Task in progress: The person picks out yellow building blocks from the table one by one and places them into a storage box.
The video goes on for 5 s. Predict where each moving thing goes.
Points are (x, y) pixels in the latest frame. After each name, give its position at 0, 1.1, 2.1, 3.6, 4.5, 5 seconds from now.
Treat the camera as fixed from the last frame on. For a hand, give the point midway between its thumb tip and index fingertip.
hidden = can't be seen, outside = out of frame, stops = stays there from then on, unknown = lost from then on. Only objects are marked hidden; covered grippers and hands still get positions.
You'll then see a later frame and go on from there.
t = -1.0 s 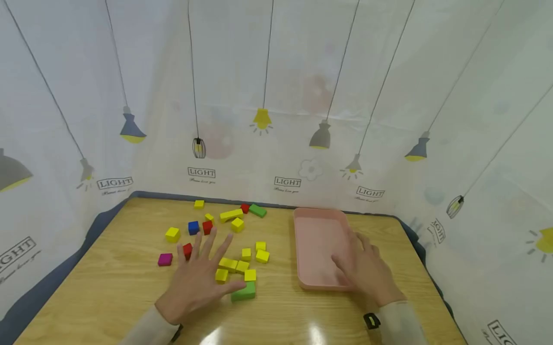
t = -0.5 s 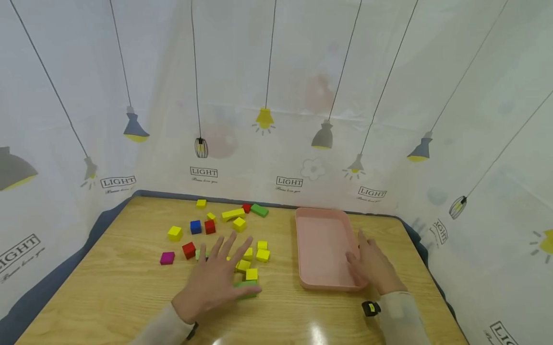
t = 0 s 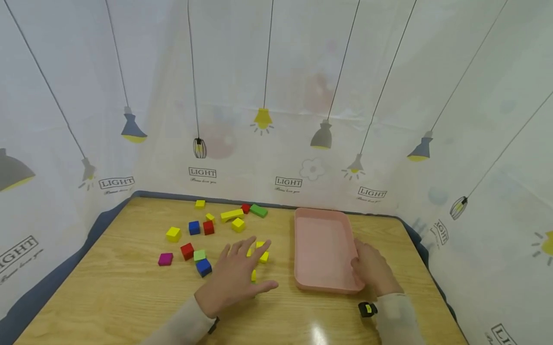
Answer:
yellow square block: (264, 257) (268, 258) (276, 252) (348, 277) (349, 285) (349, 285)
left hand: (275, 257) (269, 255) (280, 253) (346, 272) (327, 263) (305, 250)

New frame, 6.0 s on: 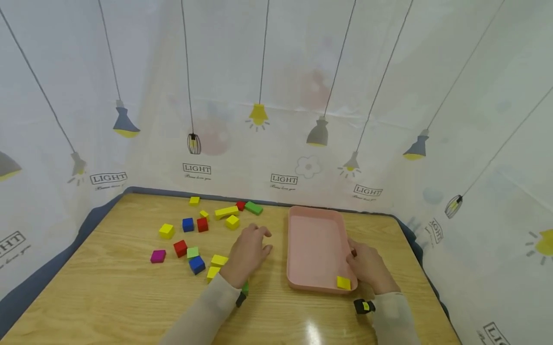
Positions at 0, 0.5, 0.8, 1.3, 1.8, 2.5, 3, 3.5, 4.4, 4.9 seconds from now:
small yellow block: (258, 243) (259, 243) (258, 245) (258, 246) (259, 246) (264, 242) (280, 243) (301, 250) (329, 271) (328, 276)
left hand: (272, 239) (266, 241) (264, 242) (264, 244) (263, 245) (270, 242) (286, 243) (306, 252) (329, 269) (333, 271)

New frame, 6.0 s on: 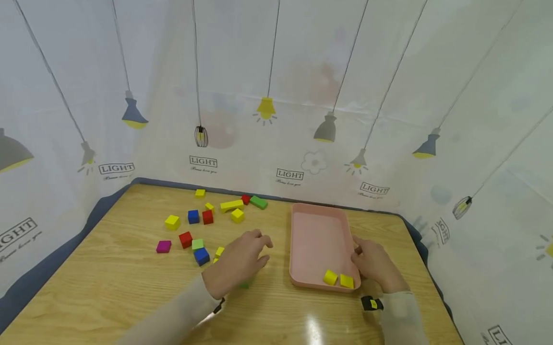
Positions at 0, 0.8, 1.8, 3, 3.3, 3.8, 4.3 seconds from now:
yellow cube block: (249, 264) (250, 263) (255, 264) (289, 254) (304, 258) (317, 268) (325, 273)
left hand: (271, 250) (257, 265) (263, 265) (296, 255) (309, 260) (321, 267) (328, 271)

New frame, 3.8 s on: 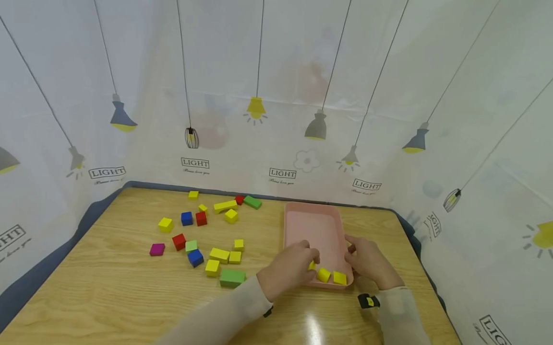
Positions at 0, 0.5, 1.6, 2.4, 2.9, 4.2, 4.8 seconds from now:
small yellow block: (239, 244) (239, 244) (239, 244) (239, 244) (240, 243) (242, 242) (251, 241)
left hand: (315, 265) (322, 268) (294, 250) (257, 241) (248, 242) (249, 241) (259, 241)

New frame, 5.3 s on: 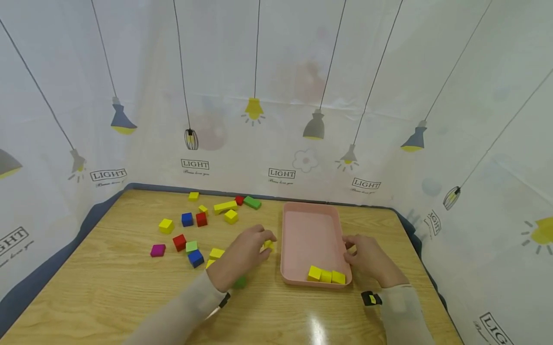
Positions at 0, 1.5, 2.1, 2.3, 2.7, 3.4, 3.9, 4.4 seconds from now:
small yellow block: (269, 244) (306, 269) (306, 276) stops
left hand: (275, 244) (308, 267) (309, 266) (308, 264) (299, 262) (270, 253) (242, 249) (234, 254)

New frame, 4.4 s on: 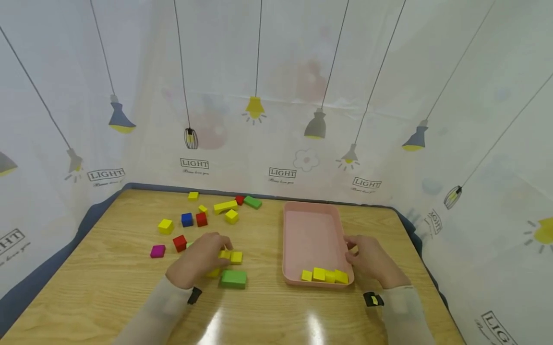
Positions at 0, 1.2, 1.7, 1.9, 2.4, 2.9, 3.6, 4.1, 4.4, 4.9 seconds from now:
yellow rectangular block: (223, 255) (225, 244) (254, 244) (270, 248) (294, 262) (296, 268) (296, 264) stops
left hand: (235, 254) (236, 243) (262, 244) (276, 247) (298, 262) (300, 270) (299, 264) (298, 255) (289, 249) (255, 246)

